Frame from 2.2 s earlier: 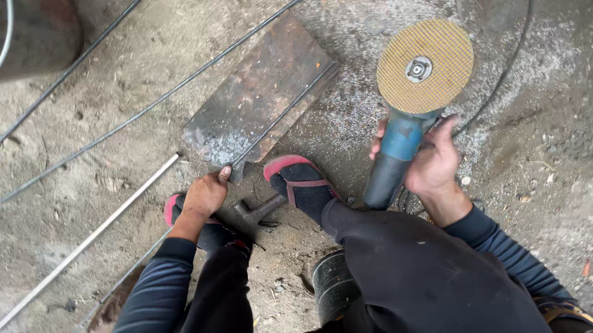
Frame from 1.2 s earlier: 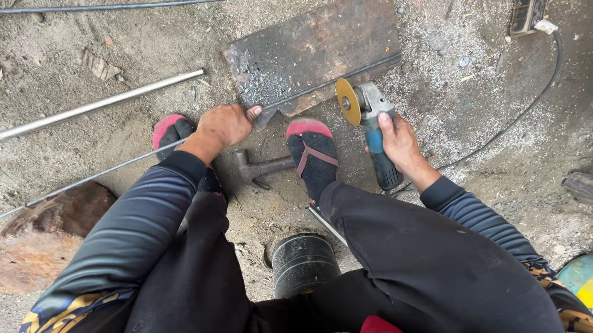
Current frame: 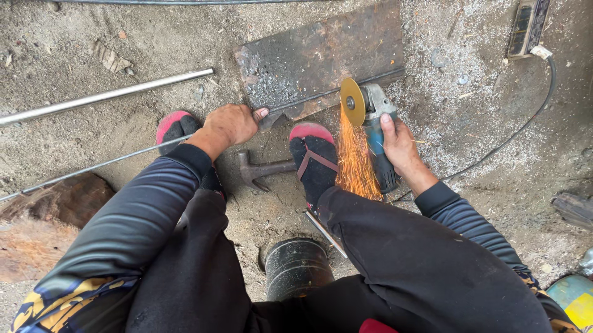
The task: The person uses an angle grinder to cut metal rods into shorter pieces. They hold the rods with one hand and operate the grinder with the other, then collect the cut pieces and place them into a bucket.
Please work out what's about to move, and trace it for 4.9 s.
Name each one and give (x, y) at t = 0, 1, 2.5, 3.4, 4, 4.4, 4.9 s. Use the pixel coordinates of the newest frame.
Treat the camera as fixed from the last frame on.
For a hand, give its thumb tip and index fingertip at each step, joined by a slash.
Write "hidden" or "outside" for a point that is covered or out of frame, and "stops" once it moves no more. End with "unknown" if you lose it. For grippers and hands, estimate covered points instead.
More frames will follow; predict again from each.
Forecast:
left hand: (266, 110)/(244, 125) (266, 109)/(247, 120) (262, 105)/(243, 120) (233, 108)/(218, 113) (239, 99)/(226, 107) (244, 109)/(221, 118) (244, 107)/(221, 119)
right hand: (384, 115)/(379, 124) (385, 101)/(375, 111) (402, 95)/(375, 106) (452, 97)/(410, 96) (462, 110)/(421, 105) (458, 110)/(421, 105) (452, 110)/(411, 107)

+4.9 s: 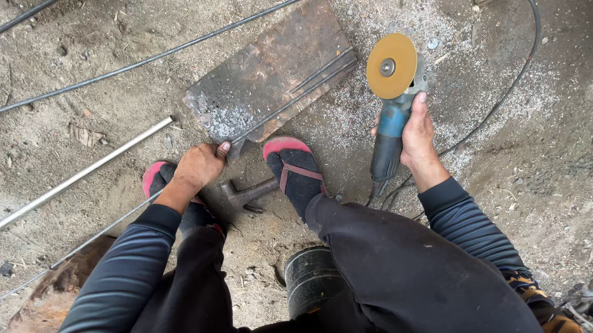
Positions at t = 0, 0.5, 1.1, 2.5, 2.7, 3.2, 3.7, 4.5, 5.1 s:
left hand: (227, 143)/(212, 158) (227, 142)/(215, 160) (230, 141)/(217, 155) (237, 140)/(227, 157) (242, 142)/(230, 157) (229, 142)/(217, 154) (230, 142)/(218, 154) (222, 135)/(210, 141) (235, 144)/(222, 153)
right hand: (428, 93)/(388, 98) (425, 92)/(389, 96) (407, 100)/(379, 106) (350, 114)/(355, 117) (353, 114)/(356, 119) (341, 105)/(349, 107) (344, 106)/(346, 112) (338, 94)/(343, 104) (345, 111)/(350, 114)

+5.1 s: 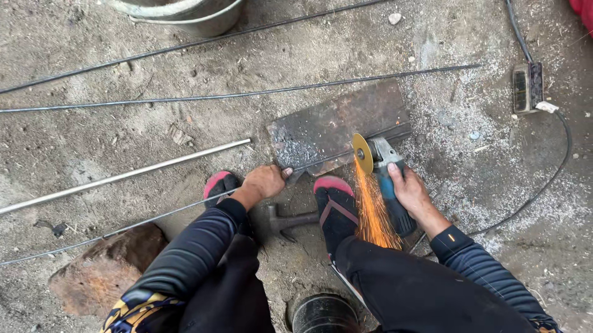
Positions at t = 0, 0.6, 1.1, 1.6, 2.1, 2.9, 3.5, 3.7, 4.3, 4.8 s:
short cut steel rod piece: (389, 130) (389, 130) (389, 130) (396, 84) (421, 84) stops
short cut steel rod piece: hidden (369, 126) (369, 126) (384, 101) (387, 105) stops
left hand: (287, 170)/(272, 176) (289, 167)/(275, 176) (220, 168)/(213, 176) (262, 172)/(248, 183) (284, 170)/(273, 175) (285, 170)/(268, 182) stops
right hand: (391, 164)/(392, 169) (391, 163)/(386, 170) (417, 145)/(389, 150) (459, 102)/(423, 96) (480, 155)/(438, 145) (476, 157)/(436, 148) (471, 156)/(432, 148) (473, 155)/(433, 146) (470, 157)/(431, 151) (469, 157)/(430, 154)

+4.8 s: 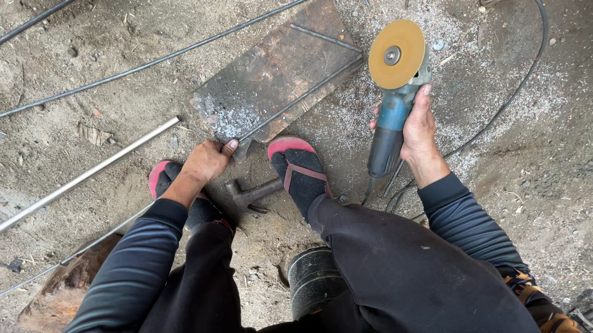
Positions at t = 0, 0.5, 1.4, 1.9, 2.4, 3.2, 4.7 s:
left hand: (236, 142)/(226, 164) (242, 143)/(230, 160) (248, 139)/(230, 152) (247, 139)/(232, 152) (249, 139)/(233, 153) (249, 139)/(236, 156) (232, 153)/(226, 160)
right hand: (430, 86)/(389, 89) (354, 124)/(356, 121) (355, 113)/(355, 115) (353, 107)/(356, 111) (351, 105)/(353, 110) (351, 104)/(353, 110) (426, 43)/(394, 40)

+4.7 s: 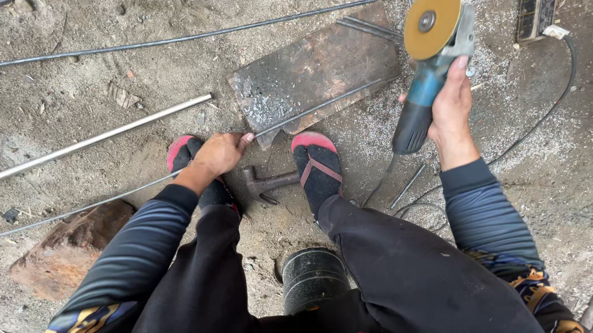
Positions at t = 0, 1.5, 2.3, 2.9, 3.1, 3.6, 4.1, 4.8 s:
left hand: (250, 136)/(241, 142) (257, 132)/(246, 155) (265, 131)/(252, 157) stops
right hand: (468, 59)/(432, 53) (461, 87)/(421, 85) (379, 126)/(376, 125) (380, 119)/(378, 120) (380, 115)/(377, 118) (378, 109)/(377, 116) stops

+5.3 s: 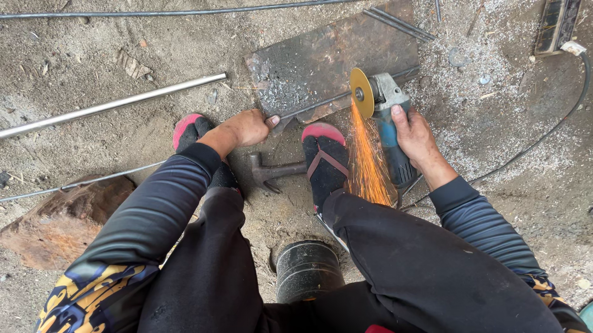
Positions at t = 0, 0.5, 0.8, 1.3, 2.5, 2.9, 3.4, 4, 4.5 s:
left hand: (279, 117)/(261, 142) (280, 116)/(261, 141) (280, 116)/(261, 141) (280, 116)/(261, 139) (267, 120)/(260, 124) (264, 127)/(250, 143) (260, 128)/(243, 147) (263, 129)/(246, 146) (266, 130)/(253, 144)
right hand: (396, 108)/(392, 114) (397, 108)/(391, 116) (397, 107)/(393, 113) (398, 108)/(389, 118) (511, 75)/(466, 61) (528, 91)/(478, 77) (518, 92)/(471, 78) (446, 110)/(414, 115) (396, 128)/(389, 129)

